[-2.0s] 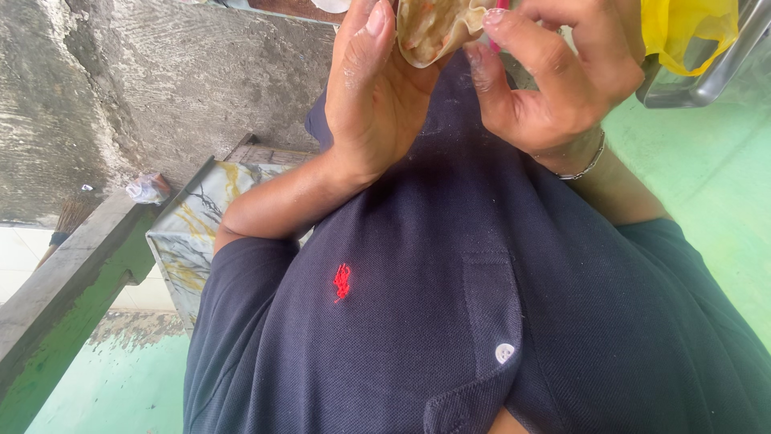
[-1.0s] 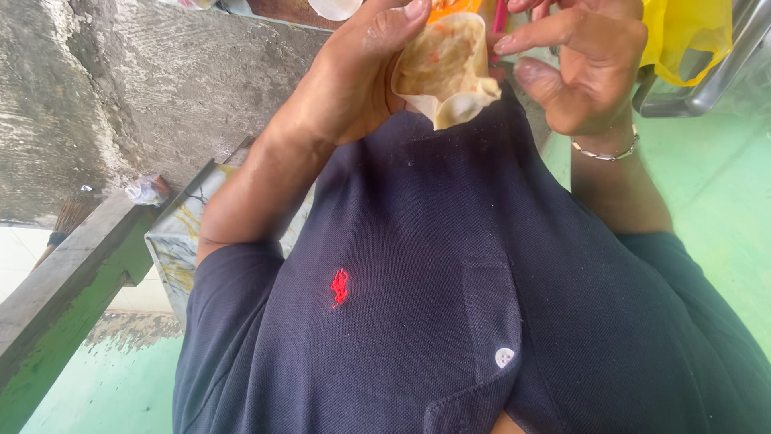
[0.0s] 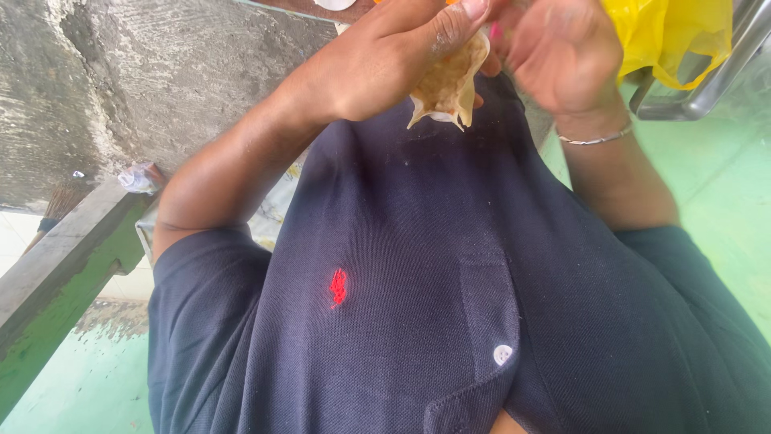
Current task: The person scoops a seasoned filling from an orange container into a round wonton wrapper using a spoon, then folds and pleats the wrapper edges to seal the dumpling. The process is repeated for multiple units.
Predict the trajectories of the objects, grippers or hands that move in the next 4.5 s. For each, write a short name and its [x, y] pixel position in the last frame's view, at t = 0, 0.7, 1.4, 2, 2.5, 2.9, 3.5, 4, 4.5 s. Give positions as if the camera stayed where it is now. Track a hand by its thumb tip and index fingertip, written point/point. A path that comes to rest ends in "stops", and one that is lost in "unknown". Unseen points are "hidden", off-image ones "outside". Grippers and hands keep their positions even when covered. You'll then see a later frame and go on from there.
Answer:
filled wonton wrapper dumpling: [447, 78] outside outside [448, 18] [455, 25] [457, 30] [451, 50] [448, 54] [452, 62]
left hand: [467, 6]/[482, 54] outside outside outside outside outside outside/[469, 8] outside/[468, 14] outside/[477, 20]
right hand: [549, 22]/[502, 18] outside [472, 56]/[495, 5] [470, 54]/[494, 31] [482, 60]/[501, 38] [482, 63]/[514, 29] [480, 86]/[501, 54] [481, 67]/[501, 60] [486, 74]/[507, 67]

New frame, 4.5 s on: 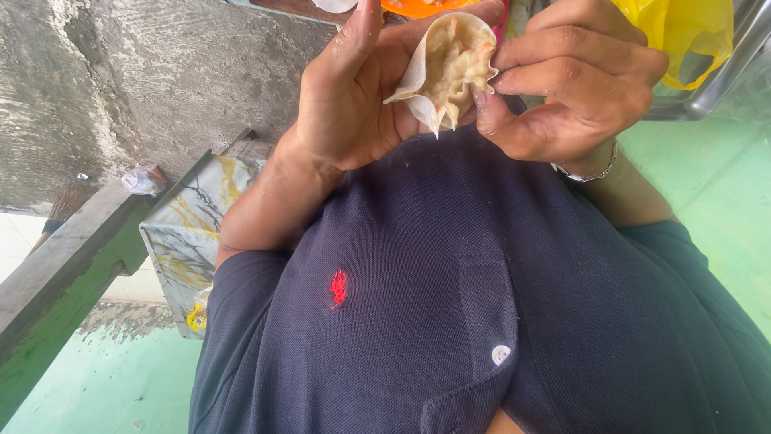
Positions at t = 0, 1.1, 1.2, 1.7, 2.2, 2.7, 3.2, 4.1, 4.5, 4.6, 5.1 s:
filled wonton wrapper dumpling: [448, 70] [433, 76] [432, 77] [431, 93] [433, 97] [452, 77] [457, 69] [465, 79] [466, 89] [465, 94] [466, 99]
left hand: outside/[472, 28] outside outside outside/[470, 1] outside [384, 25]/[454, 14] [417, 32]/[466, 28] [435, 33]/[489, 37] [439, 43]/[487, 56] [442, 46]/[490, 58] [448, 47]/[494, 61]
right hand: [481, 81]/[502, 74] [478, 100]/[489, 46] [475, 103]/[482, 52] [473, 93]/[475, 74] [470, 89]/[478, 80] [488, 72]/[526, 63] [497, 74]/[517, 63] [499, 86]/[505, 62] [496, 90]/[504, 74] [497, 96]/[506, 78] [510, 94]/[531, 65]

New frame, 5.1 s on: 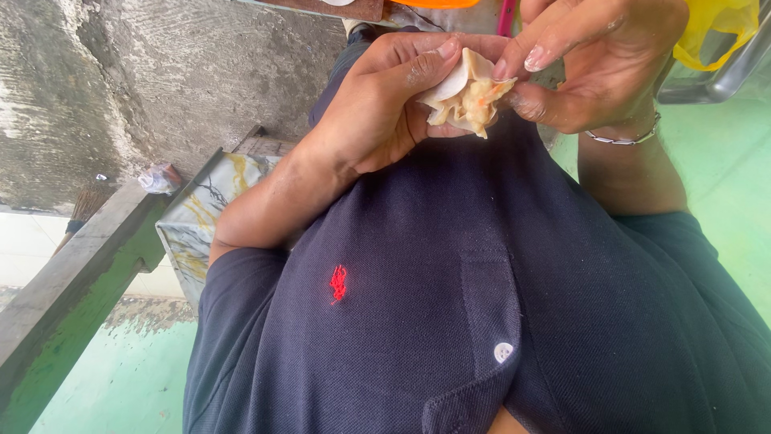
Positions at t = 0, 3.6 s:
filled wonton wrapper dumpling: [467, 93] outside
left hand: [447, 38]/[496, 52] outside

